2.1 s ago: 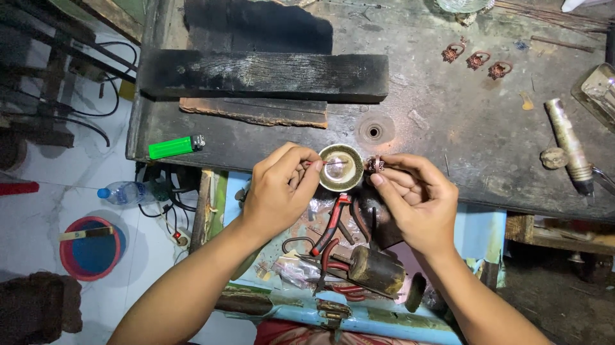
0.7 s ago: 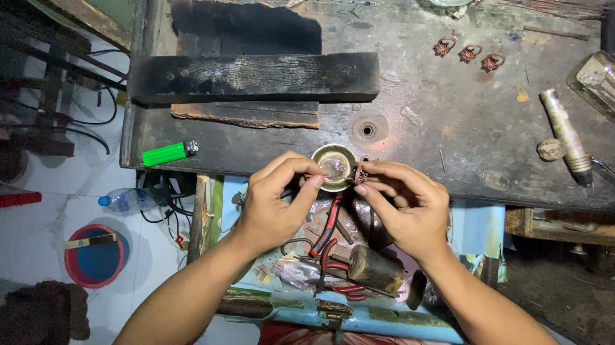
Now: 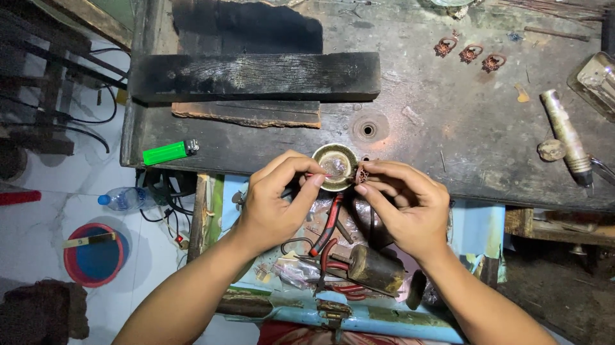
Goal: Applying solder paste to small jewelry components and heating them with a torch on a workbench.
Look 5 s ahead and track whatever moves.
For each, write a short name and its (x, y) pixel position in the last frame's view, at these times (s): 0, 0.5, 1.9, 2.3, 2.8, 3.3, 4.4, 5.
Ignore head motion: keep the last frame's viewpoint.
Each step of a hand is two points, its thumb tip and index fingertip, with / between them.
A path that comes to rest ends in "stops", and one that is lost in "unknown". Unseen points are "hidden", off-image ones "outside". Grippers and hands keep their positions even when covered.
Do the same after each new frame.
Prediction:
thin red-handled applicator: (332, 177) (332, 177) (317, 165) (316, 167) (327, 176) stops
left hand: (321, 173)/(325, 172) (322, 173)/(325, 173) (307, 164)/(309, 166) (310, 166)/(313, 168) (317, 175)/(321, 175) (319, 178)/(323, 176) (319, 179)/(323, 176) (315, 176)/(319, 175)
right hand: (359, 186)/(367, 169) (360, 186)/(368, 169) (372, 178)/(382, 159) (369, 180)/(379, 162) (364, 183)/(376, 169) stops

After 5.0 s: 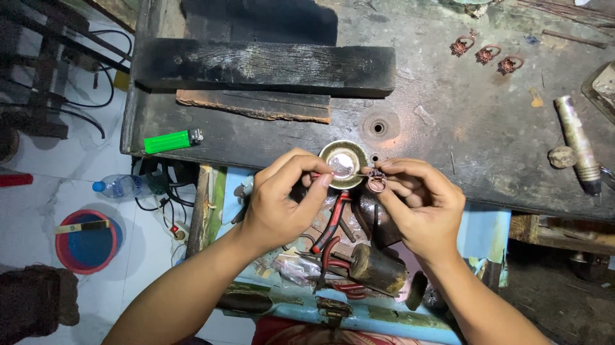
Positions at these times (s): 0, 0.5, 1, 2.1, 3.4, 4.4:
ornate copper ring: (376, 181) (383, 164) (382, 165) (379, 168) stops
thin red-handled applicator: (335, 173) (326, 159) (327, 162) (341, 170) stops
left hand: (326, 174)/(330, 172) (319, 159)/(321, 160) (322, 161)/(323, 162) (326, 168)/(329, 170) stops
right hand: (374, 182)/(387, 169) (381, 175)/(394, 156) (380, 176)/(393, 158) (374, 180)/(389, 162) stops

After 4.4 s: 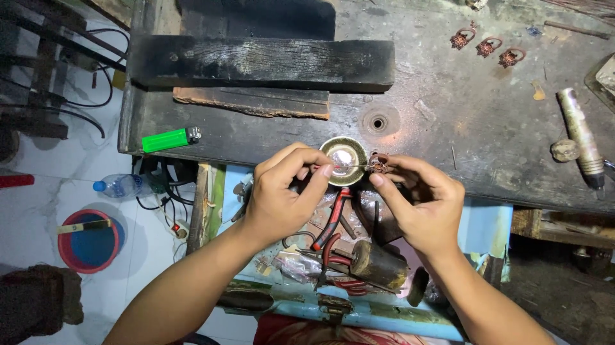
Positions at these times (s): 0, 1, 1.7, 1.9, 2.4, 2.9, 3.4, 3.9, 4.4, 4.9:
ornate copper ring: (377, 165) (378, 182) (364, 159) (337, 103) (310, 53) (309, 54) (308, 55) (306, 54) (330, 125) (310, 78)
thin red-handled applicator: (341, 167) (324, 159) (314, 164) stops
left hand: (329, 164)/(331, 166) (316, 156)/(315, 150) (279, 136)/(279, 130) (251, 125)/(254, 116) (238, 114)/(239, 101) (243, 115)/(245, 102) (247, 115)/(247, 104) (251, 115)/(248, 104) (276, 139)/(271, 119) (260, 124)/(254, 106)
right hand: (375, 178)/(389, 162) (373, 188)/(385, 166) (360, 170)/(370, 146) (333, 114)/(336, 89) (313, 64)/(311, 47) (313, 68)/(311, 51) (313, 69)/(310, 47) (309, 68)/(304, 47) (342, 140)/(318, 132) (311, 105)/(302, 91)

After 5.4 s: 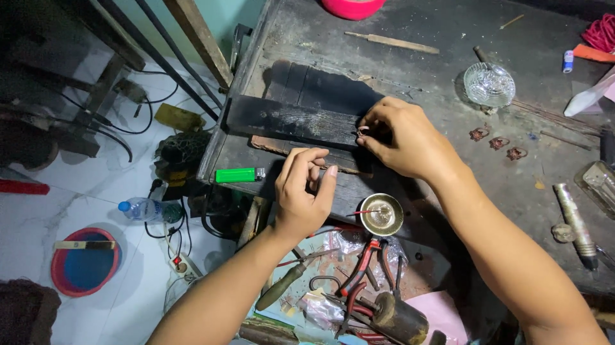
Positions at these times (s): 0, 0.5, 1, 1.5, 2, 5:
ornate copper ring: (362, 131) (364, 132) (363, 131) (361, 130) (341, 125) (340, 129)
light blue tool drawer: (361, 286) (361, 286) (361, 286) (361, 286) (361, 286) (376, 266)
left hand: (330, 167)/(327, 155) (330, 166)/(326, 156) (330, 167)/(326, 156) (330, 167)/(326, 156) (328, 166)/(324, 156) (340, 278)/(339, 271)
right hand: (365, 139)/(365, 128) (365, 141)/(366, 128) (365, 141)/(366, 128) (363, 139)/(366, 129) (342, 134)/(346, 123) unknown

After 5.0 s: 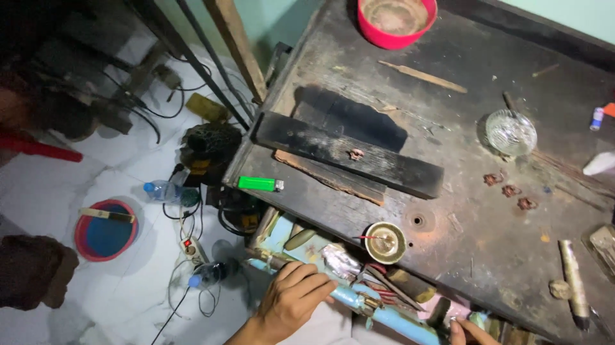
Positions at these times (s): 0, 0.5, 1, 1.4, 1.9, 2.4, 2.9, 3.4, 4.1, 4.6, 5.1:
metal gas torch: (268, 77) hidden hidden hidden (264, 85) (145, 213) outside outside outside outside outside
green lighter: (260, 184) (260, 184) (260, 184) (260, 184) (260, 184) (260, 184) (260, 184) (260, 184) (260, 184) (264, 185) (347, 215)
left hand: (335, 291)/(335, 284) (19, 318)/(11, 300) outside outside (244, 132)/(252, 129) (177, 168)/(188, 179) (264, 322)/(273, 309) (134, 262)/(133, 257) (117, 308)/(112, 286) (270, 195)/(271, 183) (349, 193)/(356, 225)

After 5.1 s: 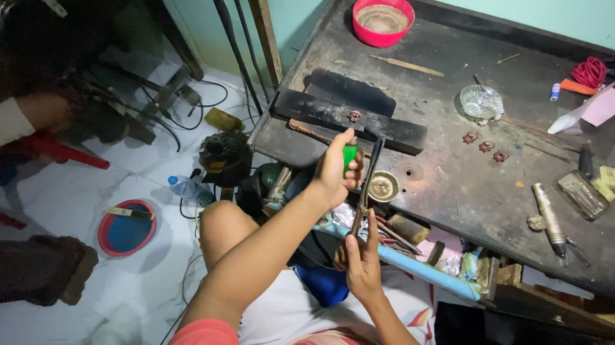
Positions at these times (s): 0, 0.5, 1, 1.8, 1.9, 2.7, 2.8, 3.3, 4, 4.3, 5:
metal gas torch: (362, 203) (360, 201) (336, 194) (307, 170) (312, 172) (311, 167) (313, 168) (315, 167) (306, 164) stops
green lighter: (350, 155) (348, 162) (309, 201) (316, 205) stops
left hand: (351, 131)/(357, 157) (345, 146)/(358, 164) (324, 212)/(326, 196) (300, 185)/(301, 166) (302, 185)/(303, 164) (302, 182)/(304, 163) (305, 183)/(307, 164) (306, 183)/(307, 164) (301, 180)/(302, 160) stops
right hand: (350, 240)/(372, 210) (345, 236)/(371, 206) (323, 226)/(347, 193) (486, 237)/(519, 224) (493, 229)/(527, 219) (478, 196)/(502, 184) (478, 196)/(502, 184) (476, 196)/(499, 185) (476, 196)/(497, 185) (471, 195)/(493, 185) (470, 194)/(489, 186)

